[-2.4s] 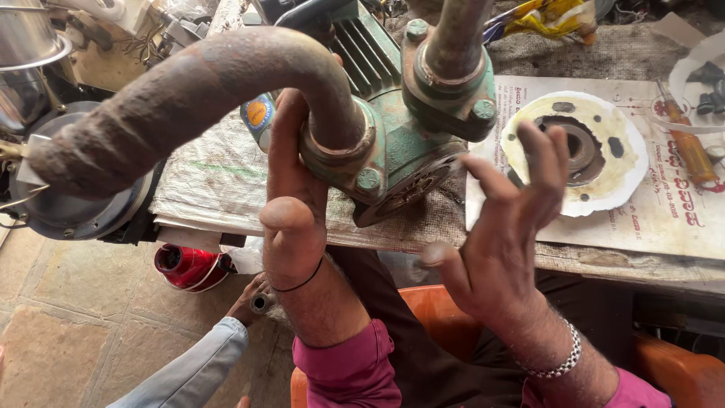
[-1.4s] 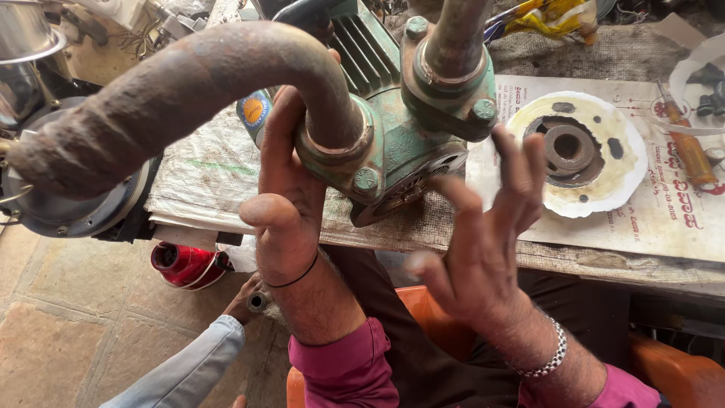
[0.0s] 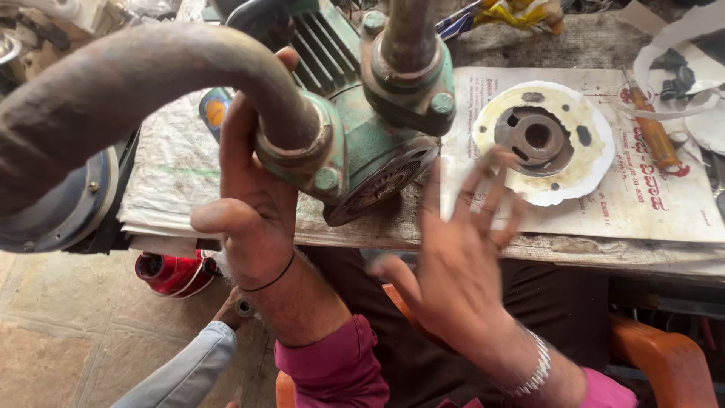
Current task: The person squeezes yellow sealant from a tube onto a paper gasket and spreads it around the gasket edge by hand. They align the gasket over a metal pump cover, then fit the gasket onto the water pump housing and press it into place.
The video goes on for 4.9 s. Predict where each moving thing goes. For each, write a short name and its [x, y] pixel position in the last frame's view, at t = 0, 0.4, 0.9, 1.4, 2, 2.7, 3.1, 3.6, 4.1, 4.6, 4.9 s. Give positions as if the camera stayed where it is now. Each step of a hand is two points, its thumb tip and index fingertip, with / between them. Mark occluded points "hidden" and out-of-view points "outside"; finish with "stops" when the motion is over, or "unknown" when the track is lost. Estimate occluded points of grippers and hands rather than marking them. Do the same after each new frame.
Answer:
green water pump with pipes: [346, 117] [344, 116] [337, 114] [339, 111] [351, 113] [347, 114] [325, 103] [322, 47] [340, 34] [349, 33] [346, 30]
left hand: [192, 225]/[262, 81] [177, 228]/[261, 100] [172, 222]/[260, 100] [170, 219]/[259, 101] [180, 228]/[262, 97] [342, 221]/[257, 74] [329, 178]/[213, 104] [305, 84]/[163, 35] [328, 74]/[196, 13] [339, 79]/[214, 13] [338, 81]/[224, 21]
right hand: [363, 264]/[439, 169] [464, 273]/[529, 172] [561, 235]/[578, 164] [549, 264]/[552, 183] [346, 280]/[418, 183] [365, 273]/[436, 179] [353, 261]/[426, 166] [358, 252]/[402, 153] [346, 264]/[343, 162] [343, 260]/[348, 151] [344, 248]/[355, 133]

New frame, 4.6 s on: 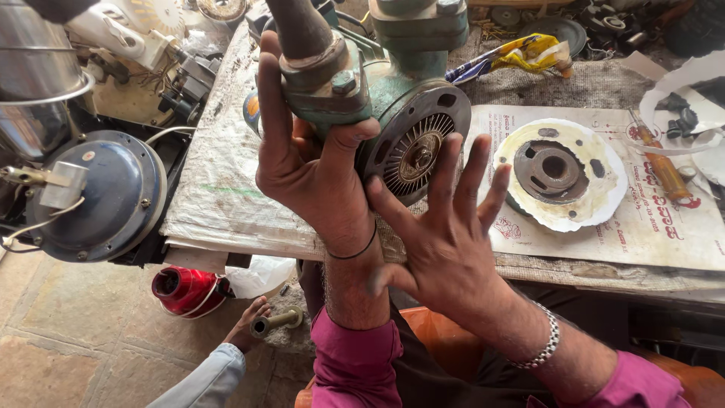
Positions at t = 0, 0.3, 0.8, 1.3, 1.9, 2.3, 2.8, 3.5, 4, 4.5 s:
green water pump with pipes: [379, 79] [376, 77] [380, 83] [387, 83] [379, 88] [375, 88] [377, 92] [400, 136] [391, 137] [391, 138]
left hand: [368, 118]/[265, 61] [367, 118]/[273, 68] [375, 122]/[277, 74] [383, 124]/[284, 73] [375, 127]/[266, 74] [374, 127]/[263, 73] [373, 130]/[262, 74] [401, 201]/[327, 133] [383, 215]/[313, 141] [381, 215]/[313, 142]
right hand: [364, 282]/[370, 180] [365, 270]/[377, 164] [427, 256]/[389, 177] [380, 281]/[382, 183] [397, 251]/[458, 133] [359, 321]/[402, 209] [382, 295]/[386, 217] [638, 179]/[670, 138] [610, 166]/[640, 127] [623, 152]/[660, 101]

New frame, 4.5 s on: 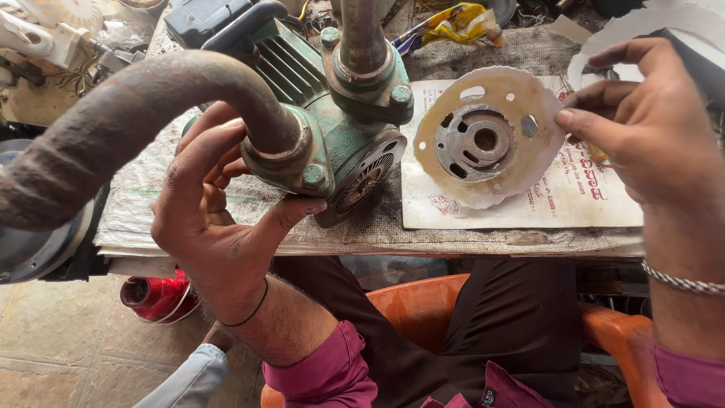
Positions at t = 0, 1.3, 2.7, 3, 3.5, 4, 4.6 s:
green water pump with pipes: [328, 122] [325, 121] [289, 123] [281, 122] [254, 89] [254, 67] [250, 51]
paper gasket with holes: [491, 137] [387, 176] [484, 152] stops
hammer with wooden handle: hidden hidden hidden hidden [692, 30] [630, 10] [486, 92]
curved white paper offcut: [617, 29] [617, 29] [617, 29] [617, 29] [609, 34] [636, 162] [424, 295]
left hand: [322, 204]/[239, 134] [320, 233]/[299, 200] [292, 179]/[291, 203] [274, 174]/[282, 200] [223, 141]/[263, 158] [207, 109]/[264, 104] [189, 85]/[260, 83]
right hand: [569, 118]/[601, 63] [460, 113]/[498, 65] [664, 118]/[714, 82] [662, 118]/[713, 80] [634, 91]/[683, 45] [572, 80]/[608, 27] [546, 104]/[555, 20]

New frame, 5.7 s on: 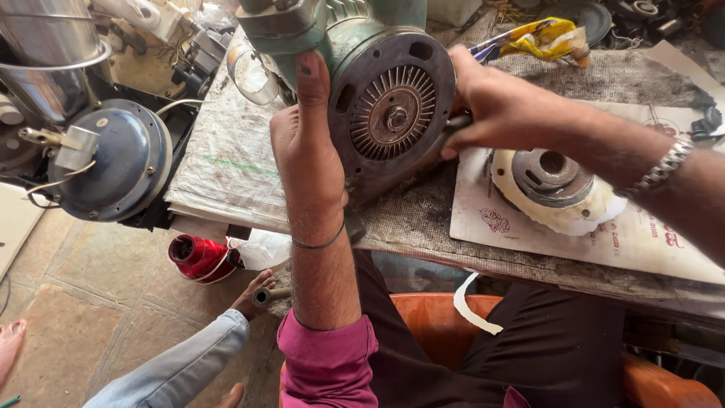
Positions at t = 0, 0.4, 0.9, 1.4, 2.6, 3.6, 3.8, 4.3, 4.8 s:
green water pump with pipes: [351, 40] [370, 72] [370, 89] [358, 94] [370, 90] stops
paper gasket with holes: [557, 181] [557, 181] [557, 181] [557, 181] [519, 162] [413, 150] stops
hammer with wooden handle: [408, 177] [468, 121] [466, 131] [351, 233] stops
left hand: [302, 71]/[355, 101] [341, 123]/[348, 167] [341, 142]/[340, 181] [331, 157]/[334, 190] [433, 193]/[409, 157] [354, 185]/[336, 174] [350, 189]/[335, 176] [349, 189]/[333, 175] [350, 183]/[330, 167]
right hand: [447, 151]/[439, 80] [464, 142]/[462, 60] [478, 130]/[484, 65] [539, 96]/[553, 44] [602, 106]/[597, 103] [492, 104]/[525, 63] [488, 105]/[529, 68] [487, 110]/[532, 51] [484, 114]/[529, 55]

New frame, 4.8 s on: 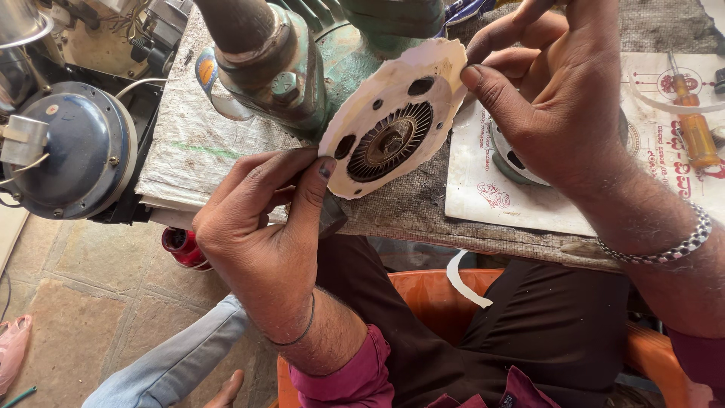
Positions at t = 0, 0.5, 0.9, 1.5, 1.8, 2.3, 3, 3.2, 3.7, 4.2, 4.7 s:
left hand: [330, 161]/[306, 144] [326, 162]/[308, 144] [323, 159]/[306, 144] [324, 161]/[308, 144] [323, 160]/[304, 143] [331, 199]/[318, 176] [337, 198]/[328, 185] stops
right hand: [477, 74]/outside [475, 77]/[526, 9] [474, 75]/[523, 11] [470, 80]/[524, 13] [471, 77]/[523, 16] [471, 77]/[523, 17] [471, 75]/[526, 15] [473, 75]/[527, 18] [471, 74]/[524, 17] [473, 74]/[525, 20] [471, 74]/[525, 25]

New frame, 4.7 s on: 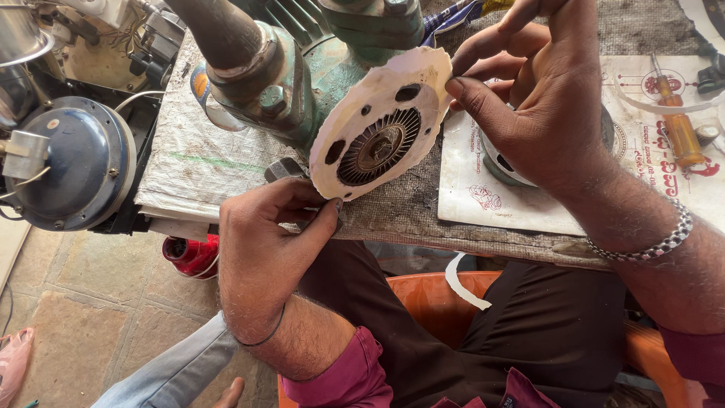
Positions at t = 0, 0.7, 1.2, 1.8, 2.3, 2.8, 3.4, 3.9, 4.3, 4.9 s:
right hand: [461, 79]/[511, 32] [458, 81]/[508, 29] [459, 78]/[509, 27] [460, 79]/[509, 29] [462, 80]/[512, 29] [460, 82]/[511, 30] [463, 80]/[513, 31] [463, 82]/[514, 32] [473, 78]/[525, 23] [532, 184]/[566, 46]

